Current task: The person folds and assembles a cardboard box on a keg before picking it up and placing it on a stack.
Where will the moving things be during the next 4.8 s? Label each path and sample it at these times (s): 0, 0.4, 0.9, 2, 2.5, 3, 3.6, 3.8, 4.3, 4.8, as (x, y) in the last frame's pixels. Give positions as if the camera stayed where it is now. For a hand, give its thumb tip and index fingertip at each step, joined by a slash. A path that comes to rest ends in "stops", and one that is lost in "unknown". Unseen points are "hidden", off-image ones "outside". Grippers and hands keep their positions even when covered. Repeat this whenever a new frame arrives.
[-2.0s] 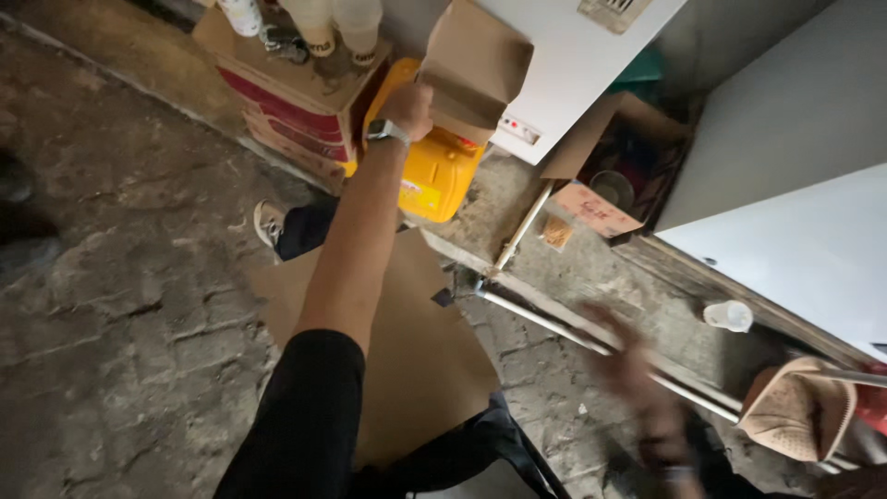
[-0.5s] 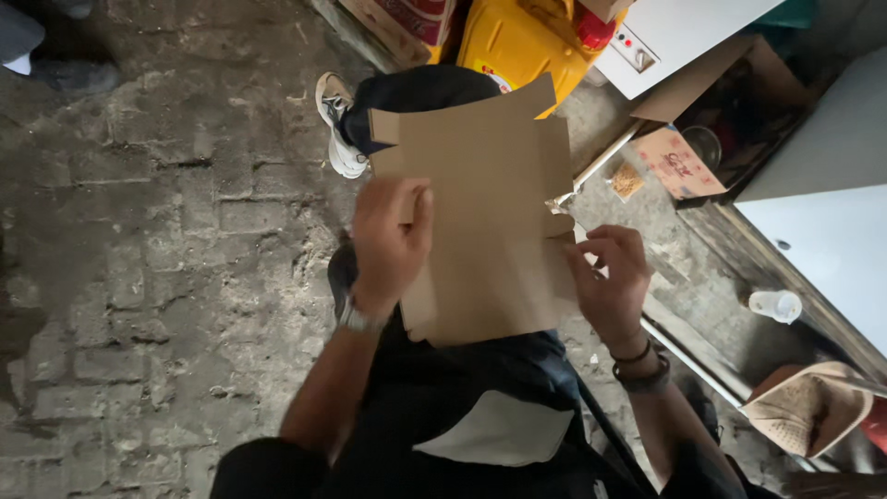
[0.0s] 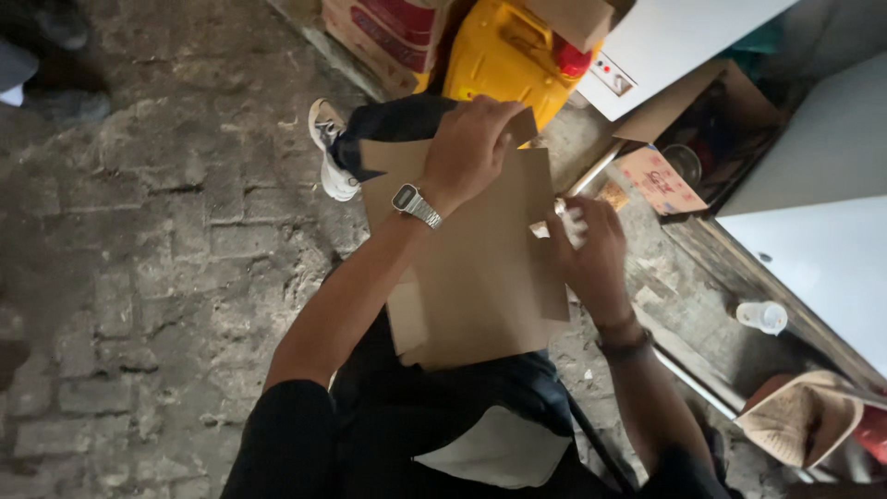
brown die-cut cardboard box blank: (471, 263) (470, 269) (469, 269) (474, 257) (480, 260) (486, 263) (477, 264) (486, 271) stops
left hand: (508, 134)/(515, 111) (526, 140)/(516, 145) (545, 117)/(522, 118) (512, 203)/(509, 206) (506, 200)/(511, 192) (487, 192)/(489, 187) (512, 206)/(513, 203) (505, 202)/(518, 203) (512, 204)/(511, 196) (505, 199)/(510, 192)
right hand: (548, 216)/(564, 201) (539, 188)/(555, 162) (530, 176)/(544, 174) (532, 196)/(532, 200) (541, 191)/(533, 200) (532, 193)/(528, 199) (526, 194)/(526, 204) (520, 197)/(527, 208) (534, 197)/(534, 192) (533, 194)/(531, 200)

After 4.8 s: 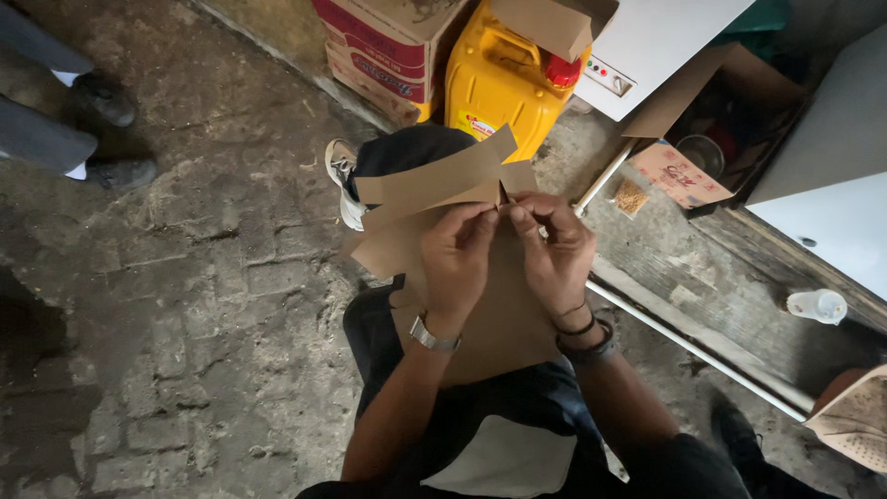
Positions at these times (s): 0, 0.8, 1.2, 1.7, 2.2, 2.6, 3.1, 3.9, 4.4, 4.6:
brown die-cut cardboard box blank: (492, 280) (497, 290) (496, 299) (473, 289) (489, 278) (457, 275) (443, 299) stops
left hand: (491, 212)/(495, 206) (491, 215)/(496, 204) (483, 210)/(489, 196) (497, 224)/(508, 199) (456, 260)/(456, 239) (362, 255)/(351, 241) (386, 278)/(387, 264) (407, 268)/(404, 264) (399, 255)/(397, 255) (405, 255)/(401, 256)
right hand: (515, 205)/(515, 211) (512, 206)/(511, 212) (496, 209)/(510, 206) (518, 216)/(523, 209) (518, 193)/(524, 167) (519, 191)/(519, 174) (435, 234)/(426, 256) (407, 205)/(418, 244) (426, 245)/(429, 254) (427, 253)/(427, 259)

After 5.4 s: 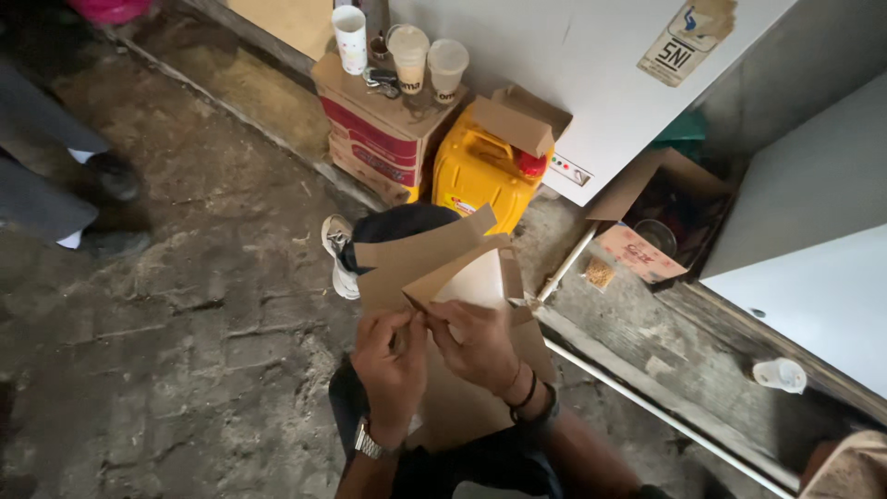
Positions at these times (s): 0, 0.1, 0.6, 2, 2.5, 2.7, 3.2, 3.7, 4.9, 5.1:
brown die-cut cardboard box blank: (450, 340) (447, 352) (436, 354) (455, 330) (449, 344) (447, 343) (445, 320) (442, 321) (430, 345) (431, 345)
left hand: (416, 316)/(416, 318) (416, 318)/(416, 319) (403, 317)/(404, 313) (385, 280)/(381, 265) (358, 318)/(353, 301) (343, 311)/(340, 296) (488, 344)/(481, 332) (502, 352)/(499, 344) (482, 366)/(480, 360) (483, 365)/(480, 364)
right hand: (431, 317)/(427, 311) (437, 318)/(427, 312) (417, 312)/(419, 309) (524, 321)/(531, 306) (523, 334)/(531, 318) (526, 335)/(530, 331) (518, 348)/(527, 330) (541, 359)/(511, 364) (490, 362)/(493, 359) (487, 361)/(495, 356)

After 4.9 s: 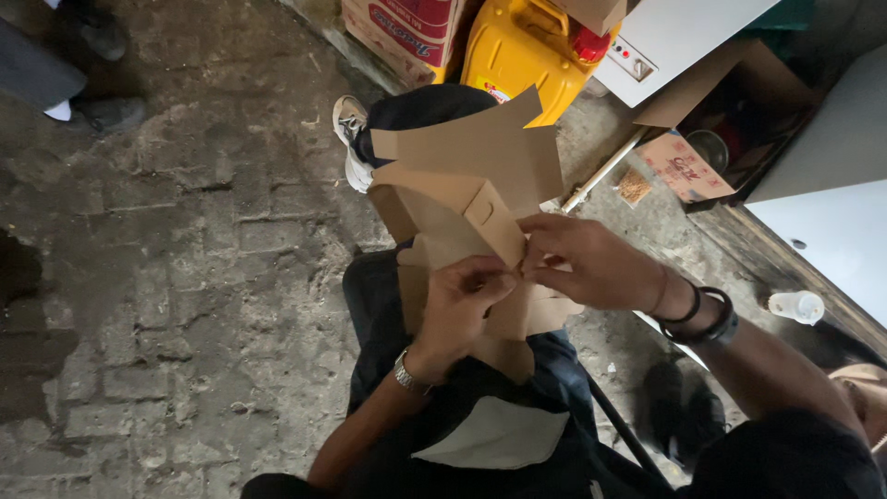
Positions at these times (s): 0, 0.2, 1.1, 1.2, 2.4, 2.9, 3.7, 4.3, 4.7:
brown die-cut cardboard box blank: (457, 249) (459, 249) (460, 252) (459, 253) (462, 246) (466, 259) (464, 259) (457, 275) (445, 286)
left hand: (511, 277)/(510, 270) (513, 276)/(508, 274) (514, 268)/(507, 267) (512, 268)/(506, 265) (523, 284)/(522, 282) (534, 303)/(528, 304) (541, 317)/(535, 303) (541, 327)/(534, 322) (534, 333)/(528, 321)
right hand: (524, 275)/(529, 271) (522, 273)/(532, 269) (521, 265)/(516, 248) (519, 268)/(513, 250) (548, 286)/(546, 275) (548, 325)/(544, 329) (545, 325)/(547, 338) stops

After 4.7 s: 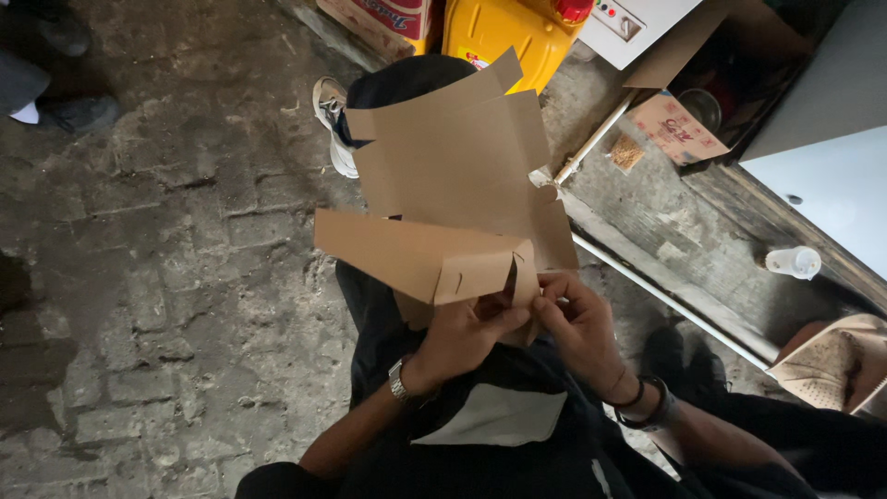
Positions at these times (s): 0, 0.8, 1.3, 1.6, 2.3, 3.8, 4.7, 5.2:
brown die-cut cardboard box blank: (432, 266) (425, 300) (377, 309) (348, 310) (363, 206) (389, 188) (391, 183) (370, 220)
left hand: (526, 307)/(519, 296) (544, 304)/(529, 288) (510, 306)/(482, 273) (509, 343)/(487, 290) (481, 229)/(499, 178) (484, 230)/(488, 208) (497, 238)/(503, 231) (518, 235)/(517, 205)
right hand: (538, 297)/(545, 311) (546, 277)/(531, 268) (541, 296)/(502, 244) (566, 305)/(508, 236) (550, 229)/(525, 168) (504, 238)/(514, 159) (549, 223)/(512, 167) (540, 203)/(506, 162)

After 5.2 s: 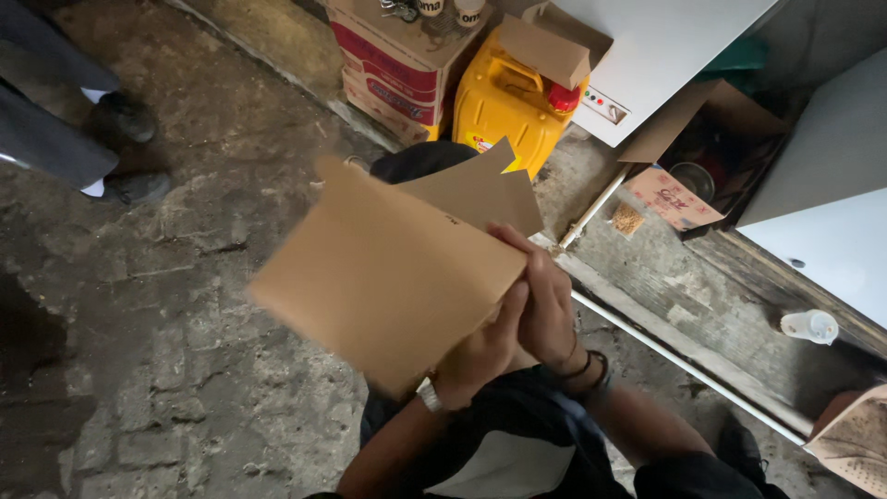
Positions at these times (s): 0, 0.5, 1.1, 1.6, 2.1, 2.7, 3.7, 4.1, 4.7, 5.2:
brown die-cut cardboard box blank: (388, 277) (462, 249) (499, 245) (533, 266) (540, 263) (547, 273) (551, 281) (548, 281) (552, 275) (587, 277)
left hand: (515, 290)/(514, 265) (561, 290)/(550, 306) (426, 245)/(412, 225) (442, 279)/(444, 266) (447, 271)/(463, 262) (482, 293)/(489, 279) (486, 293)/(490, 272) (493, 294)/(495, 275) (494, 283)/(494, 258) (502, 315)/(487, 279)
right hand: (533, 263)/(504, 229) (561, 317)/(559, 204) (565, 246)/(584, 218) (448, 336)/(478, 294) (510, 299)/(505, 303) (520, 296)/(515, 307) (522, 304)/(502, 299) (516, 300)/(502, 301) (511, 285)/(502, 288) (576, 268)/(561, 282)

